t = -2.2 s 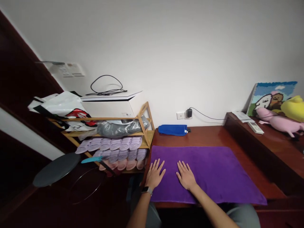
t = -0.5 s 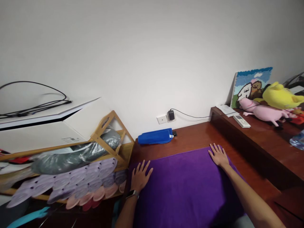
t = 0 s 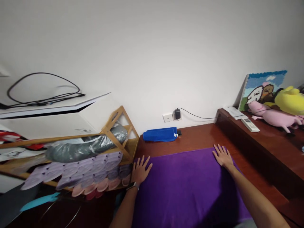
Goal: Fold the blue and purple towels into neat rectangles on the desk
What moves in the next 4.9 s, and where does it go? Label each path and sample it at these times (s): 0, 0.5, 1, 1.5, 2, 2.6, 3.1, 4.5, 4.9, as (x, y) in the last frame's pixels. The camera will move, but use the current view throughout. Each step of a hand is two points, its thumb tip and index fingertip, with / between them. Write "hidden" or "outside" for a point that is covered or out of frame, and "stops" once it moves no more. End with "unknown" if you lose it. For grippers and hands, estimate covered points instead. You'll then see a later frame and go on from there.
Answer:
left hand: (150, 165)/(148, 157) (149, 165)/(147, 157) (149, 165)/(147, 157) (149, 165)/(146, 157) (149, 165)/(146, 156) (149, 164)/(146, 157) (149, 166)/(148, 157) (148, 189)/(148, 178) (148, 195)/(147, 183)
right hand: (214, 152)/(215, 145) (181, 158)/(181, 150) (211, 153)/(213, 147) (220, 152)/(221, 146) (175, 158)/(175, 150) (217, 154)/(218, 147) (205, 155)/(206, 147) (221, 171)/(221, 161) (205, 178)/(204, 167)

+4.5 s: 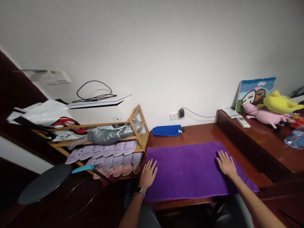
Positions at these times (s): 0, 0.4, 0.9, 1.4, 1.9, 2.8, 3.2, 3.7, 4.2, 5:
left hand: (156, 169)/(156, 161) (156, 173)/(155, 165) (160, 162)/(158, 155) (163, 172)/(163, 163) (156, 179)/(153, 170) (160, 158)/(160, 151) (161, 156)/(160, 149) unknown
right hand: (216, 159)/(217, 152) (203, 164)/(202, 157) (192, 162)/(192, 155) (177, 170)/(178, 161) (210, 172)/(210, 163) (207, 158)/(206, 151) (184, 151)/(185, 145) (207, 146)/(207, 141) (214, 146)/(214, 141) (199, 150)/(199, 145)

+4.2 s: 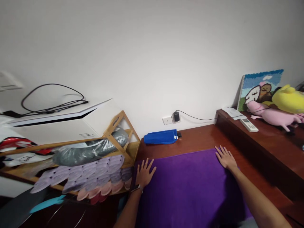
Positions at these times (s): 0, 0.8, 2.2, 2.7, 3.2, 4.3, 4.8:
purple towel: (189, 188) (189, 188) (189, 188) (189, 188) (189, 190) (167, 195) (163, 193)
right hand: (217, 153)/(216, 147) (200, 161)/(199, 154) (221, 147)/(219, 146) (222, 147)/(219, 143) (218, 145)/(214, 144) (143, 168)/(140, 166) (139, 168)/(138, 167)

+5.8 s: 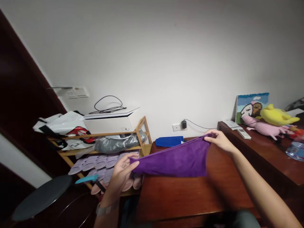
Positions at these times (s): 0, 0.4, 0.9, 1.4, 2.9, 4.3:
purple towel: (178, 161) (190, 182) (187, 168) (189, 174) (189, 182) (187, 182)
left hand: (139, 161)/(137, 155) (159, 147)/(157, 141) (179, 185)/(180, 176) (183, 193)/(184, 182) (188, 193)/(187, 181) (180, 203)/(185, 188)
right hand: (204, 138)/(204, 138) (218, 142)/(217, 142) (203, 178)/(202, 171) (201, 189)/(200, 178) (199, 181)/(199, 173) (196, 183)/(196, 173)

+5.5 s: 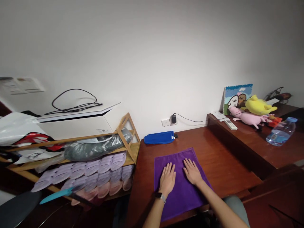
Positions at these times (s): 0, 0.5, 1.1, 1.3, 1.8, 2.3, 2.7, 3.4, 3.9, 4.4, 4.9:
left hand: (174, 174)/(174, 166) (167, 168)/(167, 161) (162, 163)/(161, 157) (163, 162)/(161, 157) (173, 160)/(172, 155) (160, 161)/(158, 156) (177, 167)/(177, 161) (185, 169)/(185, 161) (164, 180)/(163, 171) (170, 162)/(170, 156) (165, 162)/(163, 156)
right hand: (184, 169)/(184, 161) (185, 162)/(186, 155) (188, 155)/(190, 149) (188, 155)/(190, 149) (177, 159)/(176, 153) (188, 154)/(188, 149) (163, 189)/(164, 183) (167, 203)/(167, 195) (193, 175)/(193, 166) (181, 158)/(181, 151) (185, 155)/(186, 149)

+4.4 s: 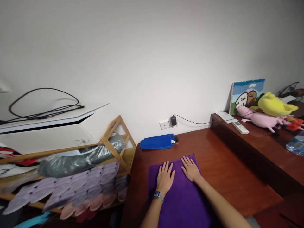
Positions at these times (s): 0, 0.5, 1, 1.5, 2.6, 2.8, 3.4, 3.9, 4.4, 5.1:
purple towel: (178, 191) (178, 191) (178, 191) (178, 191) (178, 191) (178, 191) (176, 203) (191, 225) (214, 168) (203, 142)
left hand: (170, 173)/(170, 165) (164, 172)/(162, 164) (166, 197)/(165, 185) (180, 227)/(182, 208) outside/(164, 226) outside outside outside/(129, 222) (177, 138)/(174, 137) (193, 152)/(193, 154)
right hand: (183, 167)/(182, 159) (187, 164)/(189, 156) (189, 189)/(190, 176) (187, 222)/(183, 203) (203, 226)/(201, 205) outside/(208, 208) outside/(215, 223) (278, 216)/(265, 199) (251, 130)/(245, 130) (231, 145)/(227, 144)

